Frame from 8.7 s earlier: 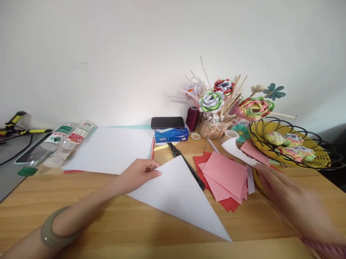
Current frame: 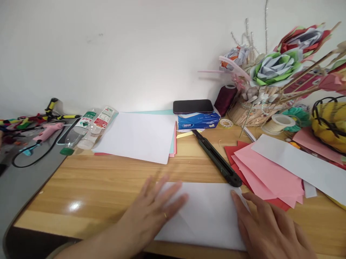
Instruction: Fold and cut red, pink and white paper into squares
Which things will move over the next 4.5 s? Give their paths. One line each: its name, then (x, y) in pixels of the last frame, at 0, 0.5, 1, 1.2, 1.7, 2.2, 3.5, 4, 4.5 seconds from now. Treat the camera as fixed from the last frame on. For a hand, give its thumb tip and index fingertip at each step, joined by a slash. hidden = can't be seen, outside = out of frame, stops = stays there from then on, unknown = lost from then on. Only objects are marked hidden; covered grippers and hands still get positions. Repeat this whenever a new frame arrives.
white folded paper sheet: (199, 214) (200, 213) (206, 215) (202, 214) (204, 212) (201, 214) (203, 212) (207, 215) (210, 218)
black utility knife: (217, 158) (217, 158) (217, 158) (217, 158) (217, 158) (217, 158) (217, 158) (217, 188) (154, 131)
left hand: (166, 206)/(181, 198) (182, 213)/(189, 208) (184, 246)/(191, 200) (186, 247)/(191, 204) (202, 253)/(216, 235) outside/(184, 241) (190, 218)/(195, 211) (227, 205)/(222, 202) (151, 138)/(159, 140)

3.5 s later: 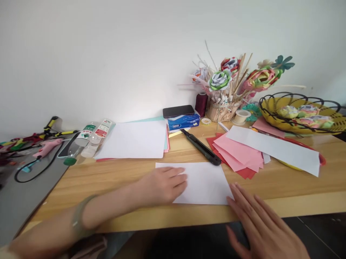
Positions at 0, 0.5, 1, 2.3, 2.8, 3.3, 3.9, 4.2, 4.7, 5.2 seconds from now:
white folded paper sheet: (194, 183) (196, 184) (198, 184) (191, 151) (191, 151) (192, 157) (206, 146) (205, 142) (204, 141) (204, 139)
black utility knife: (202, 147) (202, 165) (149, 132) (150, 135) stops
left hand: (183, 186)/(188, 185) (209, 173)/(206, 174) (148, 137)/(154, 139) (172, 153)/(179, 151) (180, 153)/(185, 155) (193, 148)/(193, 141) (208, 139)/(192, 139) (204, 125)/(198, 126) (203, 127)/(199, 129) (205, 125)/(202, 126)

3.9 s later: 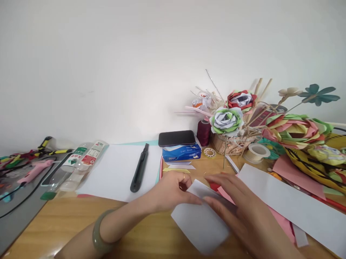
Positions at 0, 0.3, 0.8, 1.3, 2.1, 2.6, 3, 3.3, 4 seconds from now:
white folded paper sheet: (201, 217) (200, 216) (197, 216) (197, 218) (198, 218) (199, 207) (201, 207) (200, 216) (208, 224)
left hand: (205, 203)/(184, 193) (199, 186)/(193, 179) (197, 188)/(194, 186) (200, 190)/(197, 188) (201, 194)/(198, 193) (199, 191)/(196, 194) (184, 195)/(179, 198) (178, 214)/(175, 214) (167, 239)/(176, 252)
right hand: (209, 193)/(205, 182) (197, 182)/(195, 190) (199, 183)/(199, 192) (202, 188)/(200, 196) (208, 193)/(202, 200) (208, 192)/(205, 191) (218, 198)/(220, 204) (226, 216)/(229, 222) (259, 245)/(249, 252)

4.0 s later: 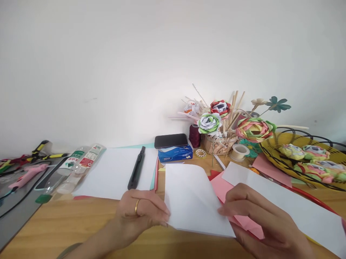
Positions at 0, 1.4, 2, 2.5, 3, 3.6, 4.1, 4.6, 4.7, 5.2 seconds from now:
white folded paper sheet: (195, 201) (185, 215) (186, 218) (186, 218) (185, 219) (184, 217) (185, 218) (187, 218) (187, 219) (185, 227)
left hand: (162, 217)/(169, 224) (187, 241)/(187, 238) (191, 242)/(189, 235) (195, 234)/(192, 231) (193, 226)/(196, 215) (182, 229)/(197, 213) (180, 231)/(197, 213) (182, 230)/(195, 216) (184, 230)/(195, 216) (162, 250)/(182, 255)

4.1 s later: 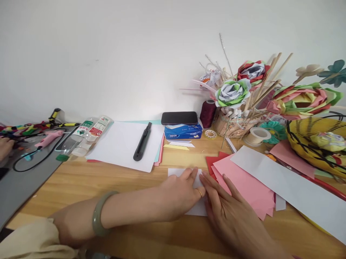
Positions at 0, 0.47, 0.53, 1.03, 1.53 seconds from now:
white folded paper sheet: (187, 191) (188, 191) (189, 191) (186, 198) (186, 189)
left hand: (181, 200)/(199, 188) (183, 199)/(197, 190) (184, 200)/(197, 190) (163, 212)/(180, 218) (143, 149)/(142, 144)

